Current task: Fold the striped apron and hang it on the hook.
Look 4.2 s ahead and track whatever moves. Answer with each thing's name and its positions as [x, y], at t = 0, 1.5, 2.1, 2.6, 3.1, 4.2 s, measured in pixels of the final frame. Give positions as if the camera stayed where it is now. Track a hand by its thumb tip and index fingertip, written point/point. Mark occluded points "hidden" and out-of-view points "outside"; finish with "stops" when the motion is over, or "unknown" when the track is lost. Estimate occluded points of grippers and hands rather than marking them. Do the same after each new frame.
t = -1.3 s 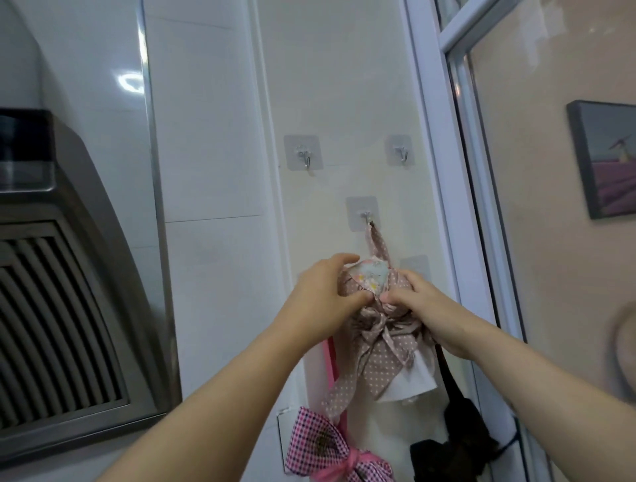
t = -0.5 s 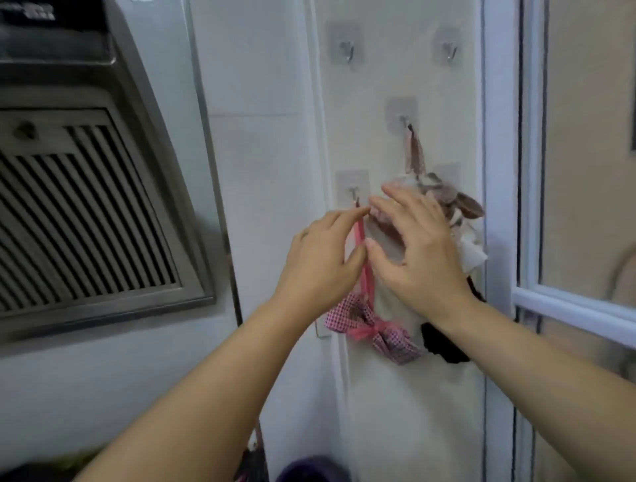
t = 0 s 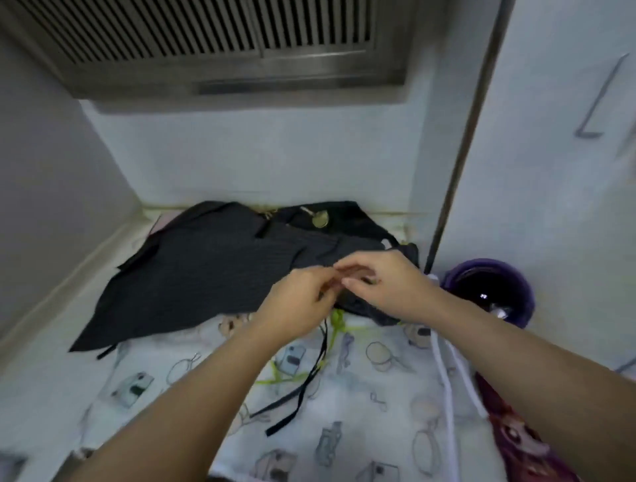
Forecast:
dark striped apron: [224, 273] [182, 268] [259, 270] [242, 246] [192, 215] [56, 245]
left hand: [338, 285]/[349, 279] [125, 233]/[134, 219] [225, 288]/[226, 234] [235, 228]/[246, 209] [51, 45]/[73, 59] [54, 69]/[71, 95]
right hand: [342, 279]/[331, 265] [239, 131]/[222, 121] [210, 25]/outside [199, 24]/outside outside [101, 256]/[136, 165]

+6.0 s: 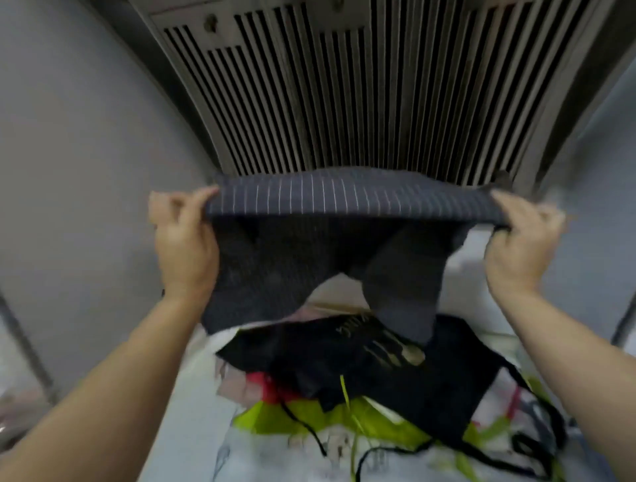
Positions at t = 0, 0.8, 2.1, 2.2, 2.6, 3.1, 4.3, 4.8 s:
dark striped apron: [348, 229] outside [341, 437] [345, 438] [354, 450] [358, 445] [353, 433] [350, 437]
left hand: [197, 213]/[209, 194] outside [242, 349]/[246, 330] [274, 360]/[278, 340] [331, 407]/[328, 392] [294, 375]/[304, 379] [298, 335]/[295, 314] [313, 380]/[313, 353]
right hand: [509, 239]/[489, 200] outside [372, 341]/[379, 330] [379, 348]/[381, 331] [437, 367]/[439, 365] [375, 442]/[369, 407] [379, 335]/[381, 324] [376, 370]/[375, 366]

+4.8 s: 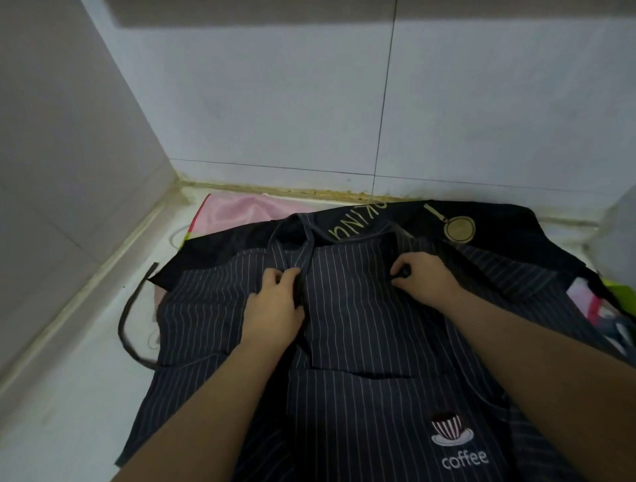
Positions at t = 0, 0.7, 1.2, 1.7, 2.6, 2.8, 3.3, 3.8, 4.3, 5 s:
dark striped apron: [358, 373] [358, 358] [369, 385] [375, 405] [387, 440] [383, 423] [373, 418] [369, 404] [362, 381] [360, 348]
left hand: [300, 302]/[297, 263] [282, 286]/[267, 254] [264, 374]/[243, 333] [214, 473]/[224, 454] [199, 470]/[183, 480] outside/[201, 479] [245, 437]/[242, 400] [284, 349]/[274, 322] [297, 290]/[284, 272] [289, 192]/[294, 188]
right hand: [392, 278]/[391, 273] [400, 268]/[405, 233] [438, 372]/[460, 334] [579, 460]/[547, 444] [557, 431]/[558, 439] [558, 478]/[583, 470] [464, 428]/[464, 370] [416, 344]/[400, 335] [379, 282]/[383, 255] [389, 233]/[386, 220]

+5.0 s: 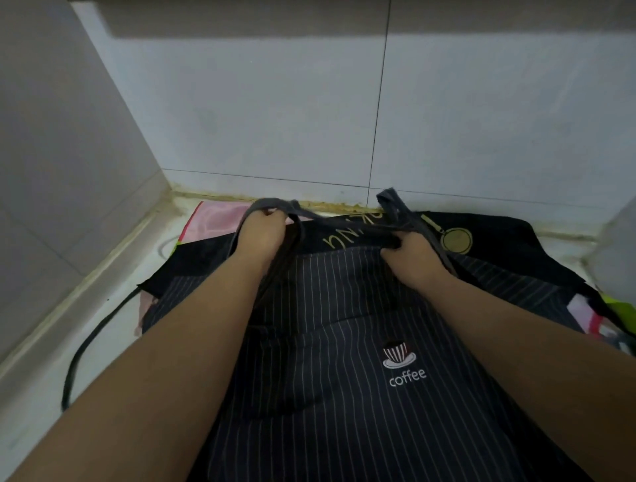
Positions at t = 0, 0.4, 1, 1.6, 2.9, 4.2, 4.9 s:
dark striped apron: [353, 368] [349, 365] [347, 363] [344, 405] [378, 450] outside [384, 443]
left hand: [280, 203]/[286, 200] [275, 207]/[288, 210] [275, 242]/[276, 242] [308, 430]/[299, 389] outside [353, 475]/[359, 426] [290, 284]/[286, 259]
right hand: [384, 246]/[380, 233] [372, 254]/[374, 230] [390, 257]/[384, 248] [375, 406]/[372, 367] outside [485, 413]/[476, 404] [413, 313]/[417, 279]

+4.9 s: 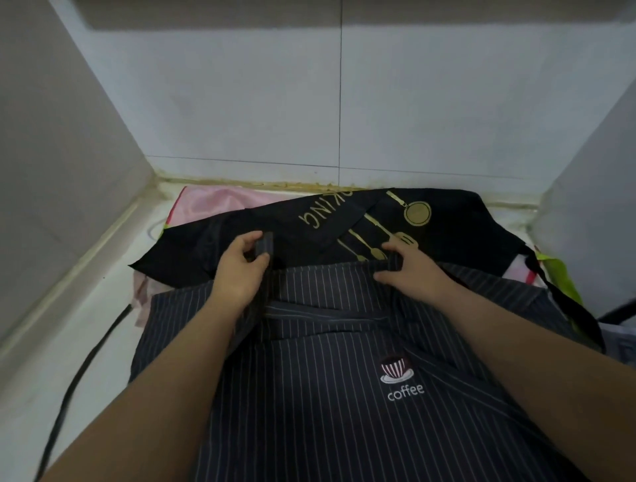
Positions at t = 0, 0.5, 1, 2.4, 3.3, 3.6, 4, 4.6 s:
dark striped apron: [348, 378] [340, 371] [338, 367] outside outside outside outside [367, 431]
left hand: [266, 253]/[262, 231] [275, 309]/[282, 276] [281, 299]/[271, 267] outside outside outside [167, 419]/[182, 403] [174, 368]/[184, 351]
right hand: [373, 273]/[378, 245] [386, 291]/[375, 261] [366, 285]/[365, 250] outside [615, 474]/[559, 452] outside [570, 407]/[559, 412] [501, 302]/[493, 306]

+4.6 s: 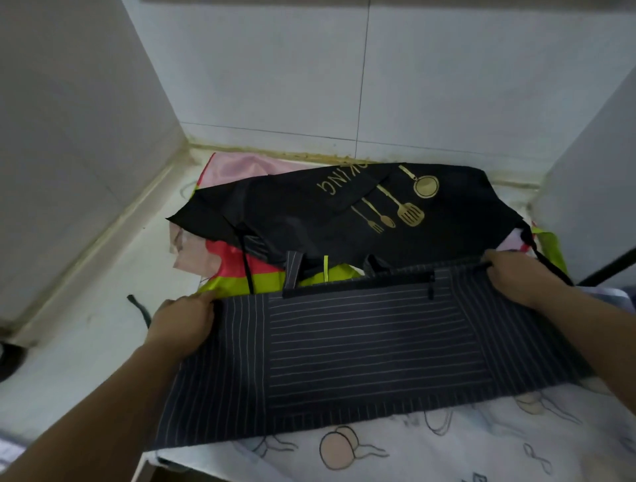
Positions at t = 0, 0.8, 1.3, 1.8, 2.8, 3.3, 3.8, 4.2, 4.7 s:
dark striped apron: [368, 353] [366, 347] [366, 347] [373, 345] [373, 345] [373, 345] [359, 341] [360, 341] [353, 400]
left hand: [208, 300]/[216, 290] [344, 329]/[341, 308] [345, 328]/[332, 306] [346, 328]/[332, 304] [345, 327]/[331, 304] [238, 329]/[223, 306] [289, 439]/[303, 393] [251, 402]/[279, 356] [231, 399]/[225, 407]
right hand: [492, 265]/[485, 269] [462, 271]/[485, 259] [506, 243]/[508, 240] [433, 294]/[433, 273] [416, 285]/[411, 266] [465, 283]/[473, 261] [435, 416]/[388, 371] [497, 408]/[451, 351] [464, 380]/[461, 391]

